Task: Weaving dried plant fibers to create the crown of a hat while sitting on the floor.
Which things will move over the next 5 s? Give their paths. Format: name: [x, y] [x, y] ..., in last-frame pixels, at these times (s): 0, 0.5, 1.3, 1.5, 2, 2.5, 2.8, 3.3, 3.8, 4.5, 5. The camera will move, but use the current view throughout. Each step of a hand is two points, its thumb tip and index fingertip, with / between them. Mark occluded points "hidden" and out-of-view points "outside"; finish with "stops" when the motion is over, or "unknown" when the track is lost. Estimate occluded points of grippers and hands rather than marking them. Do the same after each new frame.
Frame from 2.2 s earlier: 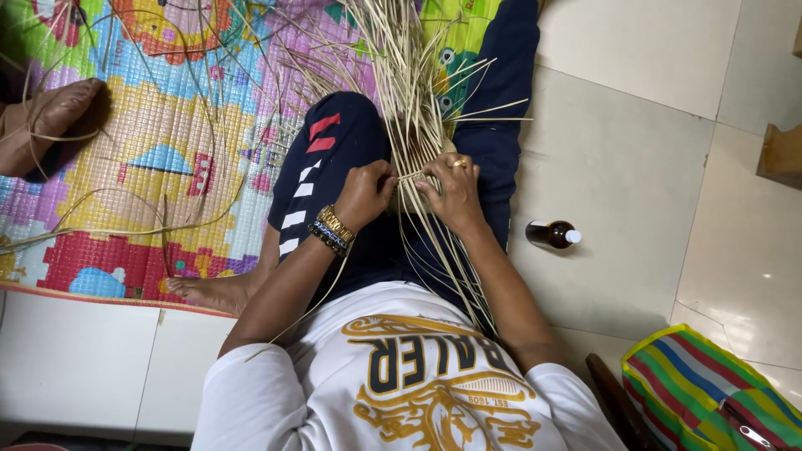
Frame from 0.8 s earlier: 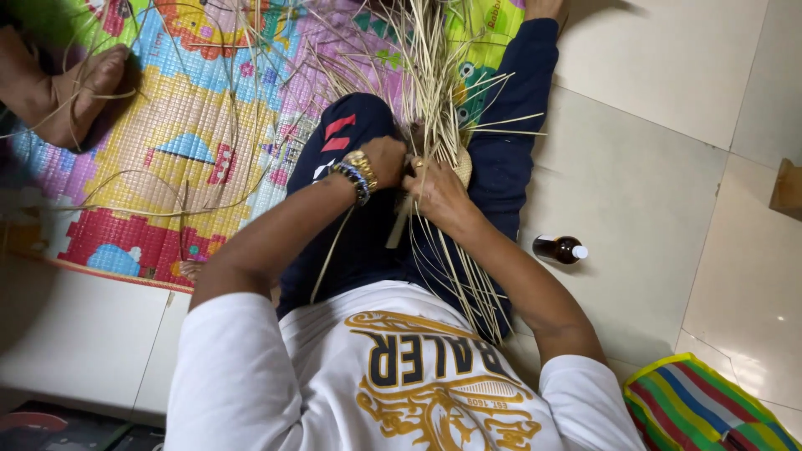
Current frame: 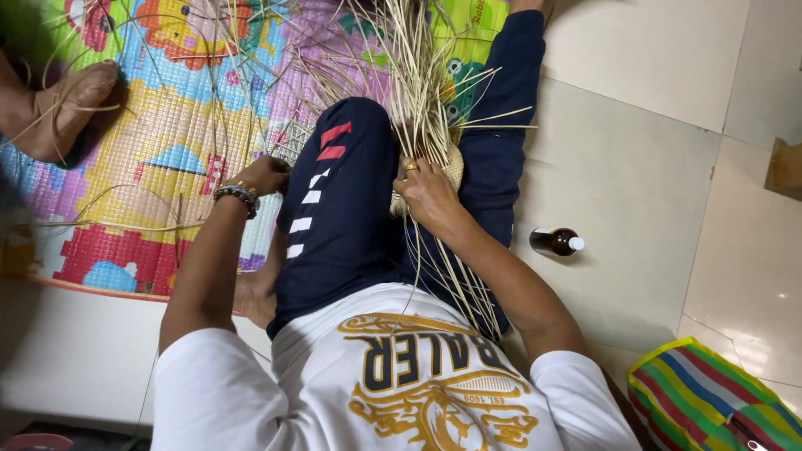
partly woven straw hat crown with long loose fibers: [429, 165] [425, 181] [428, 181] [425, 183] [422, 180] [423, 181] [427, 182] [426, 183] [427, 186] [425, 177] [425, 177]
left hand: [294, 177]/[293, 180] [398, 173]/[399, 169] [420, 193]/[409, 150] [421, 175]/[408, 164] [425, 169]/[404, 154] [437, 180]/[408, 132] [438, 177]/[430, 155] [435, 171]/[426, 150] [408, 189]/[403, 178] [405, 182]/[408, 180] [411, 188]/[415, 180]
right hand: [406, 191]/[401, 192] [446, 211]/[437, 167] [421, 121]/[420, 106] [429, 184]/[435, 159] [431, 163]/[440, 158] [444, 164]/[443, 156] [443, 171]/[450, 163] [439, 178]/[442, 168] [405, 182]/[421, 153] [413, 199]/[408, 193] [417, 180]/[417, 174]

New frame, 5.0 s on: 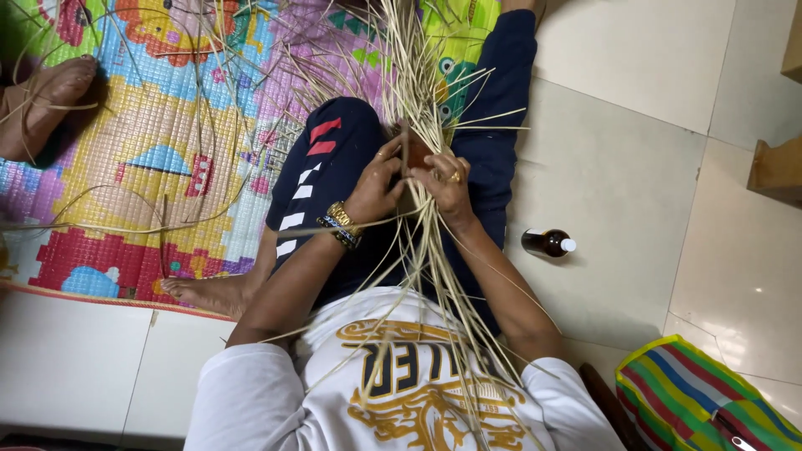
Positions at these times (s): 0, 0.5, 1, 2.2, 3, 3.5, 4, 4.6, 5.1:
left hand: [405, 181]/[410, 174] [411, 183]/[415, 168] [409, 179]/[417, 167] [424, 184]/[419, 167] [434, 177]/[429, 166] [435, 184]/[426, 168] [435, 182]/[429, 167] [428, 175]/[429, 166] [425, 173]/[416, 135]
right hand: [412, 173]/[411, 167] [415, 171]/[416, 168] [417, 176]/[416, 173] [428, 170]/[421, 166] [433, 189]/[428, 181] [443, 163]/[426, 165] [438, 181]/[439, 172] [444, 173]/[439, 166] [441, 196]/[443, 188]

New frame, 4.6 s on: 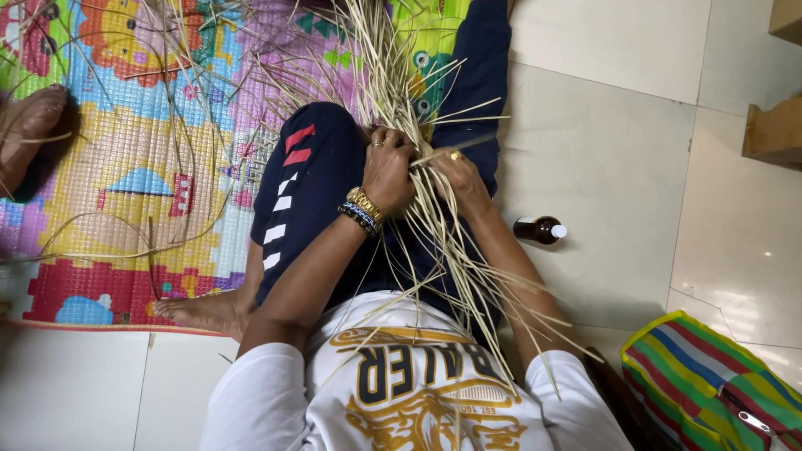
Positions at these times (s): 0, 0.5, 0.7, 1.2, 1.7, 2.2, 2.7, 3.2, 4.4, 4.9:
left hand: [413, 172]/[414, 163] [409, 171]/[397, 134] [412, 168]/[417, 157] [413, 158]/[410, 149] [411, 140]/[412, 125] [368, 42]/[368, 46] [403, 154]/[390, 155] [396, 180]/[373, 177] [382, 183]/[379, 181] [378, 182]/[379, 177]
right hand: [427, 170]/[422, 163] [427, 193]/[429, 185] [425, 194]/[428, 181] [422, 191]/[423, 177] [411, 160]/[416, 146] [417, 295]/[433, 289] [566, 325]/[535, 327] [430, 168]/[433, 173] [436, 166]/[423, 162] [428, 166]/[414, 168]

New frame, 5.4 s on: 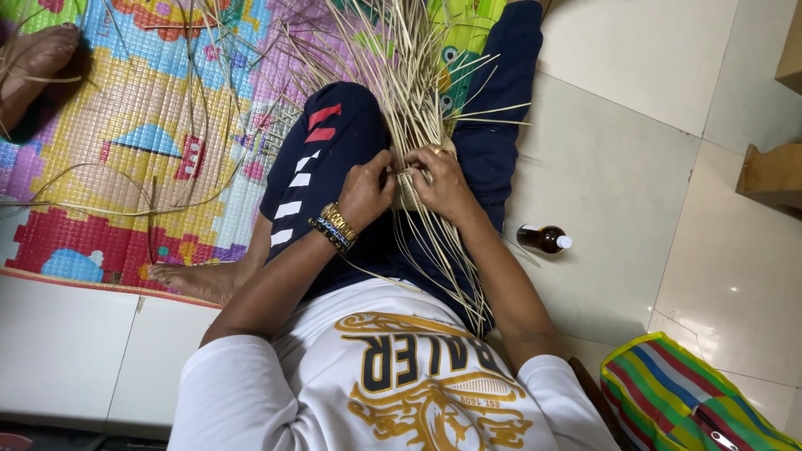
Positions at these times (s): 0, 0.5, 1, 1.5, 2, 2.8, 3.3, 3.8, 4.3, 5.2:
partly woven straw hat crown with long loose fibers: [411, 173] [416, 171] [420, 168] [426, 165] [428, 161] [423, 169] stops
left hand: [391, 176]/[394, 168] [393, 175]/[393, 171] [386, 172]/[388, 172] [281, 45]/[281, 48] [283, 162]/[278, 163] [410, 160]/[414, 144] [432, 160]/[414, 131] [427, 158]/[410, 143] [429, 149]/[419, 143] [436, 158]/[420, 142]
right hand: [416, 169]/[404, 160] [399, 159]/[394, 162] [400, 185]/[399, 177] [390, 195]/[402, 181] [384, 196]/[390, 176] [388, 226]/[386, 203] [388, 229]/[383, 202] [390, 226]/[385, 204] [393, 229]/[394, 214] [395, 229]/[392, 215]

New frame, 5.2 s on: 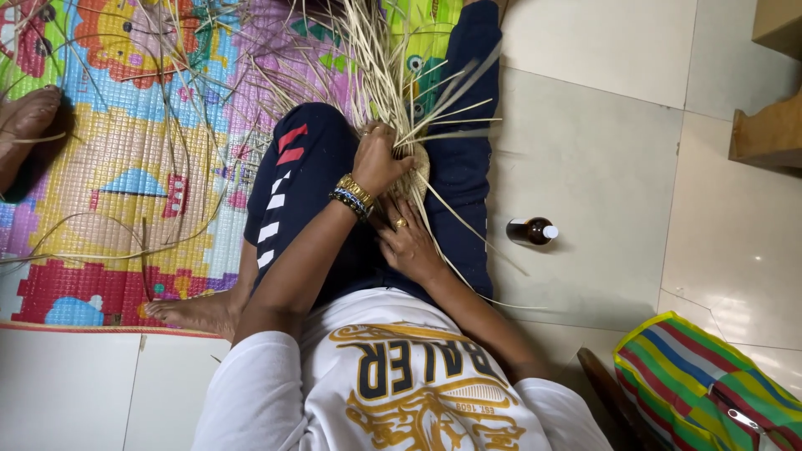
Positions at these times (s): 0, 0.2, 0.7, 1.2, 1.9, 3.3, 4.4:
left hand: [412, 161]/[395, 148] [410, 162]/[402, 150] [396, 135]/[379, 122] [377, 177]/[374, 154] [375, 180]/[371, 163] [396, 170]/[373, 147] [404, 170]/[383, 142]
right hand: [380, 237]/[374, 224] [378, 237]/[374, 224] [446, 181]/[443, 158] [394, 185]/[389, 155] [370, 173]/[373, 168] [401, 171]/[408, 154] [423, 115]/[419, 106]

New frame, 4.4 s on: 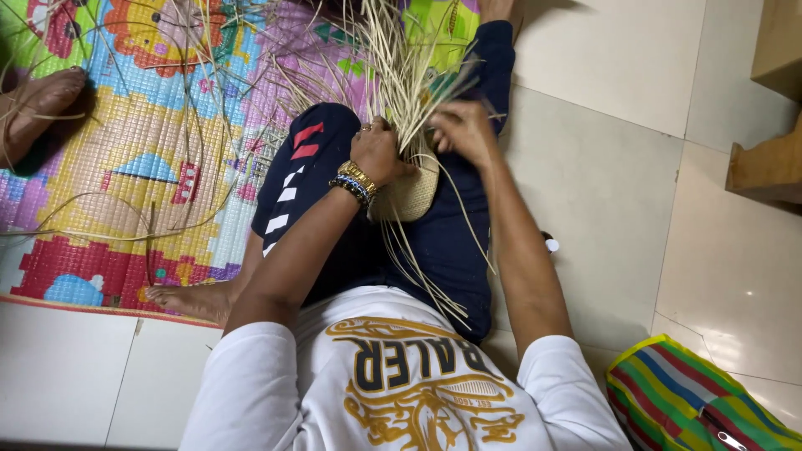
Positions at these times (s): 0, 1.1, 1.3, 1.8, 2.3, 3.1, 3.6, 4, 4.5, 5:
left hand: [413, 173]/[394, 145] [392, 185]/[391, 161] [391, 176]/[391, 170] [393, 182]/[394, 170] [394, 181]/[401, 171] [398, 179]/[401, 172] [402, 179]/[403, 169] [408, 182]/[410, 167] [418, 176]/[413, 167] [415, 179]/[415, 169]
right hand: [436, 120]/[432, 112] [398, 183]/[389, 157] [398, 174]/[391, 174] [395, 173]/[395, 167] [402, 182]/[398, 176] [402, 187]/[402, 179] [404, 169]/[398, 164] [413, 178]/[409, 171] [417, 165]/[411, 158] [424, 189]/[419, 184]

